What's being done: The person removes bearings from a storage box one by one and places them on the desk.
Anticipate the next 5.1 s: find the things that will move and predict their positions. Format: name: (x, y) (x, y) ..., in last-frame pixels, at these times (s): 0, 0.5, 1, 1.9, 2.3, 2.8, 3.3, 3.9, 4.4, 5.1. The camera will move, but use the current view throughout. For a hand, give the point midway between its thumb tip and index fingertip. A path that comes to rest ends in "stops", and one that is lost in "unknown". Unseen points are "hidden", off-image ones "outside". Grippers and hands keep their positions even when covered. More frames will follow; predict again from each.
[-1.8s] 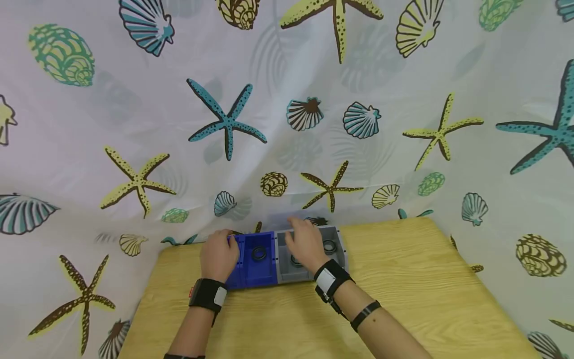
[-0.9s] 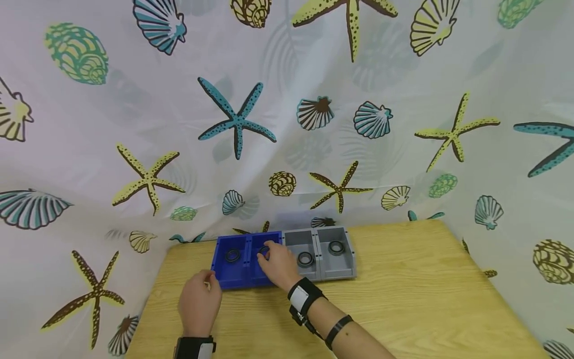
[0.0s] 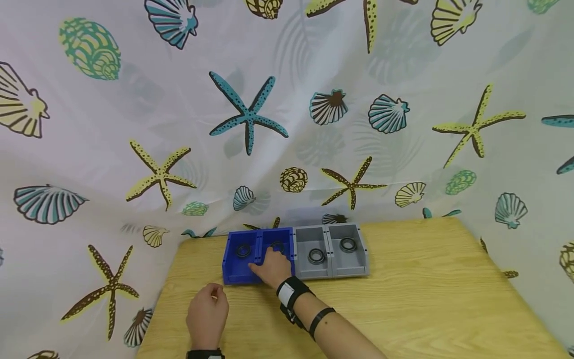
black ring bearing: (243, 251) (243, 251) (243, 251) hidden hidden hidden hidden (246, 253) (240, 252) (238, 276)
left hand: (227, 283) (229, 283) (232, 260) (251, 247) (251, 250) (251, 251) (251, 254) (250, 252) (246, 256) (244, 280)

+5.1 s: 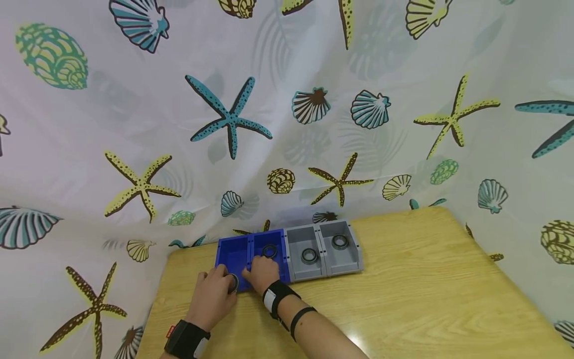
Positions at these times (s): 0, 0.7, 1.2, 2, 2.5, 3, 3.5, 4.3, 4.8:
black ring bearing: (231, 283) (232, 319) (234, 330) (233, 343) (234, 348) stops
left hand: (236, 287) (240, 323) (241, 333) (238, 344) (239, 349) (240, 351) stops

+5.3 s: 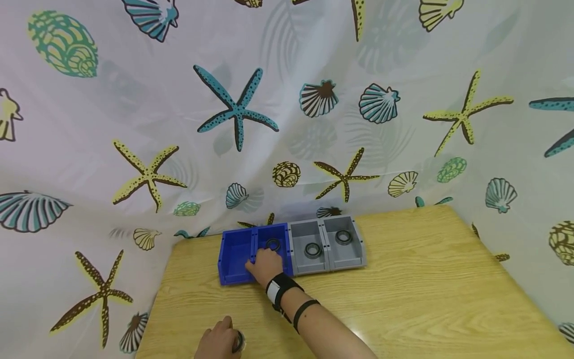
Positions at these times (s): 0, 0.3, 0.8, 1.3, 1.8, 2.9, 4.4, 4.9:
left hand: (241, 343) (242, 343) (243, 337) (241, 286) (250, 255) (261, 257) stops
right hand: (256, 261) (257, 260) (254, 261) (259, 257) (273, 267) (280, 273) (272, 246) (273, 247)

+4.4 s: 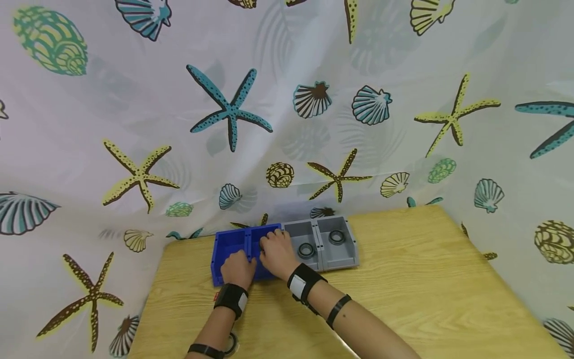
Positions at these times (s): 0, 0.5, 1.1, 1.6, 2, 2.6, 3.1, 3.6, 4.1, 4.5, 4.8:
black ring bearing: hidden hidden hidden hidden hidden (264, 250) (264, 259) (269, 267) (268, 289) (264, 314) (266, 326)
right hand: (266, 247) (267, 248) (270, 251) (273, 253) (273, 253) (267, 252) (267, 262) (273, 272) (273, 291) (270, 317) (275, 328)

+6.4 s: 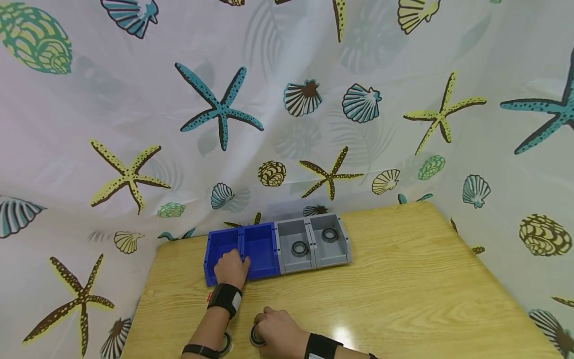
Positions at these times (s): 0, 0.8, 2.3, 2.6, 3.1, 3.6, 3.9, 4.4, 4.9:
left hand: (248, 258) (249, 257) (278, 247) (283, 255) stops
right hand: (265, 338) (264, 337) (264, 334) (266, 333) (265, 333) (282, 291) (291, 263) (292, 239) (296, 246)

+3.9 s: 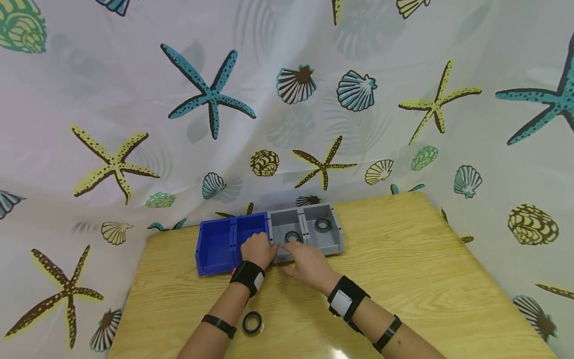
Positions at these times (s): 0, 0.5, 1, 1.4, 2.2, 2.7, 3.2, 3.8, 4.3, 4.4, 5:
right hand: (284, 254) (286, 230) (289, 237) (290, 235) (292, 236) (293, 236) (292, 238) (291, 239) (288, 239) (288, 239) (284, 236)

